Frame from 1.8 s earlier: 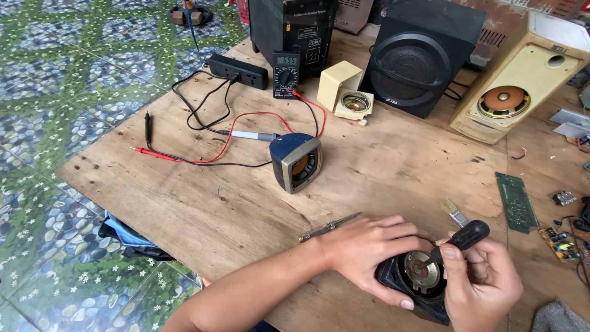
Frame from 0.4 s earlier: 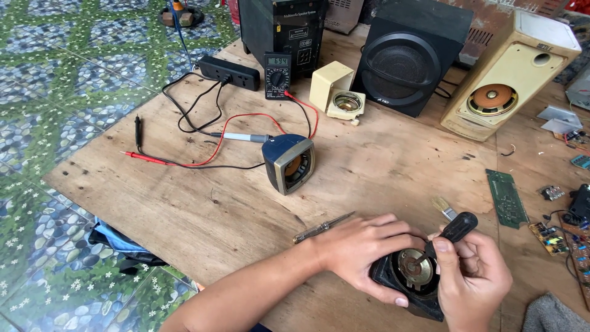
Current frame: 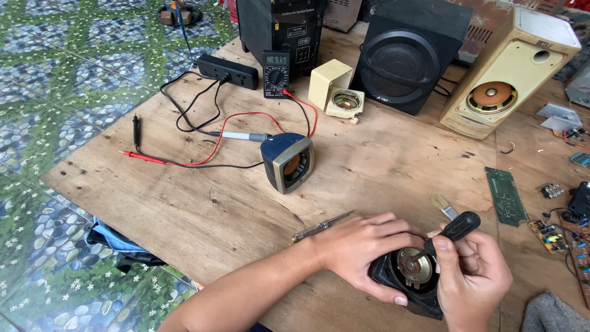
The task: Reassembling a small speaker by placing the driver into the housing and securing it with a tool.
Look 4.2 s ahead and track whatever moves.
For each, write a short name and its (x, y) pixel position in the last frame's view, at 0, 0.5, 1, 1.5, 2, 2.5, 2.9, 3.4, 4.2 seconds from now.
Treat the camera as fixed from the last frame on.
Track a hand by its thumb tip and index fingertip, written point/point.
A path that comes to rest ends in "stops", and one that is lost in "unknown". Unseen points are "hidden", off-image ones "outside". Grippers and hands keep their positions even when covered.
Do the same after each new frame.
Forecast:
black-handled screwdriver: (449, 234) (451, 233) (453, 233) (456, 233) (454, 234) (455, 233) (471, 242) (462, 245) (455, 241)
right hand: (441, 236)/(451, 234) (443, 234)/(455, 231) (444, 233)/(458, 233) (447, 235)/(464, 238) (447, 235)/(463, 239) (448, 235)/(463, 238) (473, 241)/(479, 246) (451, 242)/(463, 245) (442, 239)/(458, 243)

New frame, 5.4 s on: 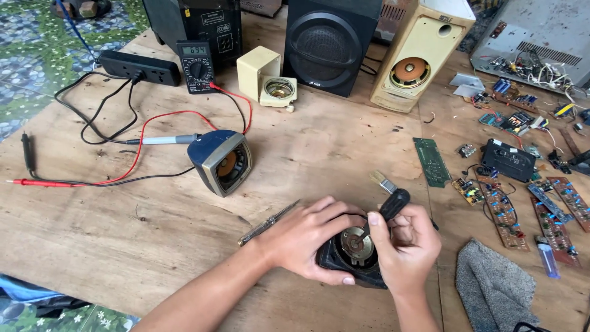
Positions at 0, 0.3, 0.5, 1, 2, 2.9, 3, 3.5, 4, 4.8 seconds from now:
small black speaker with metal driver: (354, 251) (355, 252) (355, 253) (355, 251) (336, 196) (337, 197) (339, 197) (341, 202) (346, 209) (346, 211)
black-handled screwdriver: (384, 213) (388, 212) (393, 209) (394, 208) (381, 244) (376, 244) (377, 244) (381, 242) (383, 242) (393, 240)
left hand: (353, 282)/(362, 225) (353, 282)/(364, 225) (353, 282)/(364, 223) (351, 285)/(362, 220) (348, 234)/(335, 172) (348, 233)/(341, 178) (350, 234)/(343, 179) (350, 240)/(347, 185) (353, 247)/(355, 191) (354, 251)/(354, 194)
right hand: (374, 215)/(386, 215) (379, 213)/(391, 213) (380, 210)/(394, 210) (384, 209)/(393, 212) (370, 242)/(385, 235) (362, 240)/(373, 233) (363, 241)/(373, 234) (364, 237)/(403, 236) (370, 239)/(389, 222) (381, 239)/(421, 220)

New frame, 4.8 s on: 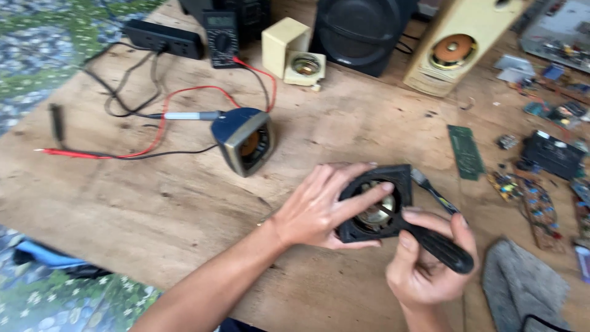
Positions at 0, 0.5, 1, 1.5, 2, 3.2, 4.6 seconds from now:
small black speaker with metal driver: (375, 203) (376, 203) (381, 210) (390, 212) (388, 235) (386, 225) (319, 151)
black-handled screwdriver: (424, 237) (429, 236) (432, 244) (472, 222) (442, 242) stops
left hand: (379, 245)/(386, 186) (382, 244)/(388, 184) (384, 248)/(394, 191) (390, 246)/(396, 191) (385, 275)/(397, 189) (285, 327)/(278, 298) (321, 169)/(348, 139)
right hand: (412, 235)/(462, 220) (414, 230)/(424, 220) (406, 238)/(423, 228) (464, 218)/(472, 211) (428, 240)/(449, 218) (404, 233)/(420, 211) (403, 257)/(417, 234)

